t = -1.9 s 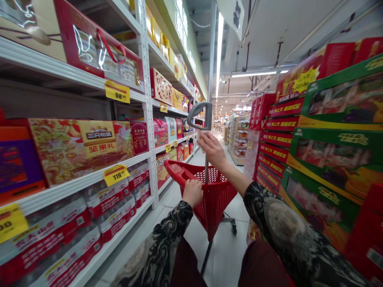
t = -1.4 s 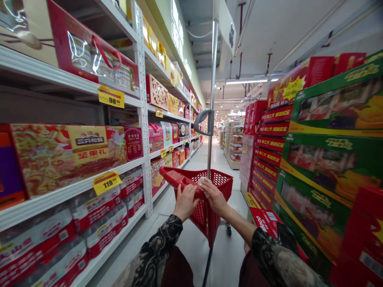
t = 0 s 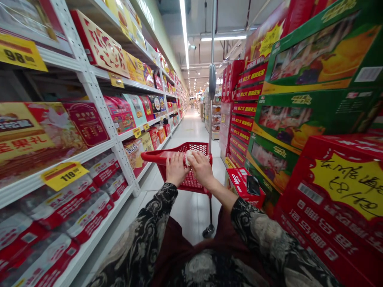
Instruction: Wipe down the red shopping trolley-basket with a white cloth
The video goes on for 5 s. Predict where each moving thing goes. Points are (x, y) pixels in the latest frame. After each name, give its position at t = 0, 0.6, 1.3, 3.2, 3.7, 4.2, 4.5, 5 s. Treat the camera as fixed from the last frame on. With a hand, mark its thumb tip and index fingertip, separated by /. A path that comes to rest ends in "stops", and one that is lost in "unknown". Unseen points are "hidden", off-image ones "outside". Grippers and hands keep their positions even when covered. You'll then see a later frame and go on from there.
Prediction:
red shopping trolley-basket: (186, 166) (195, 165) (197, 164) (195, 146) (193, 145) stops
white cloth: (189, 157) (204, 154) (208, 152) (214, 145) (211, 145) (199, 135) (183, 131) (193, 144)
left hand: (188, 164)/(183, 153) (198, 164)/(194, 154) (192, 159)/(184, 151) (210, 147)/(211, 140) (209, 146)/(211, 143) unknown
right hand: (192, 164)/(187, 158) (205, 160)/(202, 153) (207, 157)/(205, 151) unknown

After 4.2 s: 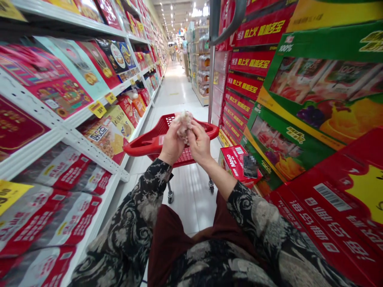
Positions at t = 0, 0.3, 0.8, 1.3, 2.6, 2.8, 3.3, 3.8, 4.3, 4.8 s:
white cloth: (183, 125) (154, 119) (176, 137) (191, 132) (183, 136) (198, 133) (178, 139) (175, 141) (174, 142) (160, 145)
right hand: (188, 131)/(182, 125) (185, 136)/(181, 126) (196, 139)/(192, 129) (198, 136)/(194, 128) (199, 141)/(197, 130) (201, 141)/(199, 130) (200, 141)/(198, 130) (202, 140)/(200, 129) (194, 141)/(191, 132) (196, 133)/(195, 125)

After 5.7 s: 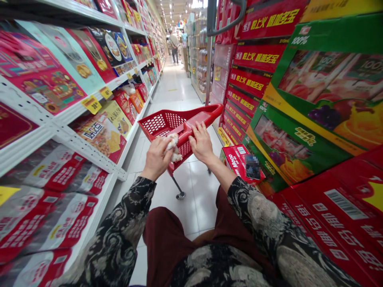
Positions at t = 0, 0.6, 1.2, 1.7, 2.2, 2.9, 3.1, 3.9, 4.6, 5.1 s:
red shopping trolley-basket: (174, 136) (173, 138) (170, 140) (171, 139) (173, 143) (178, 146) stops
white cloth: (174, 146) (194, 145) (190, 144) (194, 143) (201, 143) (172, 150) (181, 147) (209, 139) (210, 140) (208, 145)
left hand: (170, 148)/(174, 140) (192, 149)/(194, 139) (191, 146)/(192, 138) (192, 144)/(192, 136) (202, 145)/(202, 138) (173, 150)/(173, 145) (178, 149)/(178, 142) (184, 155)/(180, 143) (185, 161)/(182, 145) (185, 161)/(181, 145)
right hand: (190, 136)/(190, 125) (205, 136)/(200, 128) (210, 138)/(204, 132) (210, 137)/(205, 131) (216, 135)/(213, 129) (221, 134)/(217, 128) (202, 153)/(198, 140) (206, 148)/(200, 143) (211, 153)/(203, 148) (209, 158)/(202, 154)

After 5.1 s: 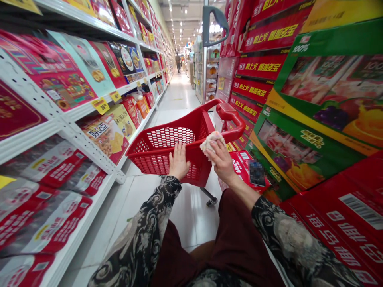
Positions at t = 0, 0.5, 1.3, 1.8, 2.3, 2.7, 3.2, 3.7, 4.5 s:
white cloth: (211, 143) (205, 154) (190, 148) (186, 151) (182, 166) (178, 165) (177, 165) (195, 151) (196, 147)
left hand: (187, 161)/(184, 144) (185, 162)/(184, 145) (178, 166)/(176, 149) (169, 167)/(166, 150) (172, 169)/(170, 152) (171, 169)/(169, 152) (167, 168)/(168, 152) (176, 166)/(175, 149) (175, 164)/(175, 148)
right hand: (212, 157)/(205, 152) (207, 163)/(199, 158) (192, 157)/(184, 152) (189, 161)/(181, 156) (184, 175)/(177, 172) (181, 174)/(175, 171) (179, 173)/(174, 170) (197, 160)/(190, 155) (194, 152)/(189, 148)

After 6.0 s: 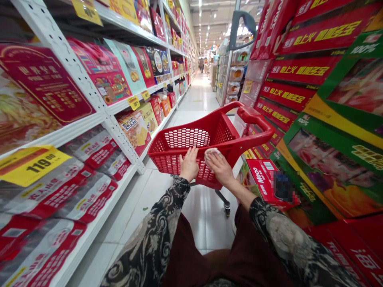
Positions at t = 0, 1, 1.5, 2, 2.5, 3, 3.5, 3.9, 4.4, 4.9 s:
white cloth: (211, 155) (196, 151) (194, 160) (206, 156) (227, 143) (211, 144) (225, 139) (199, 165) (191, 164) (190, 168)
left hand: (194, 163)/(198, 149) (184, 164)/(187, 149) (184, 164)/(187, 150) (183, 165)/(187, 150) (185, 164)/(187, 150) (186, 164)/(188, 150) (191, 163)/(192, 149) (177, 167)/(181, 151) (172, 169)/(174, 153) (190, 165)/(193, 167)
right hand: (212, 164)/(205, 159) (196, 161)/(190, 156) (195, 169)/(189, 164) (207, 166)/(201, 161) (228, 153)/(219, 147) (208, 153)/(203, 149) (224, 147)/(218, 143) (201, 173)/(195, 171) (193, 172)/(187, 170) (195, 172)/(189, 161)

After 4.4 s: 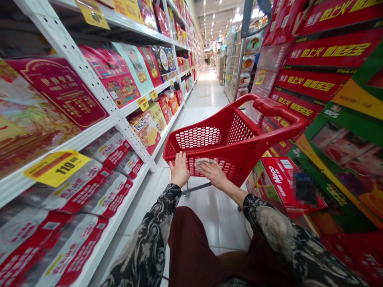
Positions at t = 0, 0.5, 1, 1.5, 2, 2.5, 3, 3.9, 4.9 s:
white cloth: (202, 164) (202, 170) (200, 156) (196, 167) (173, 163) (176, 158) (181, 160) (198, 168) (207, 164)
left hand: (183, 170)/(185, 154) (202, 166)/(204, 168) (180, 166)/(182, 157) (164, 160)/(169, 150) (160, 162)/(167, 151) (163, 164)/(169, 155) (171, 164)/(174, 155) (180, 167)/(182, 154) (196, 165)/(198, 152)
right hand: (204, 173)/(198, 170) (207, 173)/(200, 162) (203, 163)/(194, 158) (195, 176)/(192, 176) (173, 172)/(172, 171) (174, 168)/(169, 168) (183, 170)/(176, 169) (200, 177)/(194, 176) (212, 172)/(205, 169)

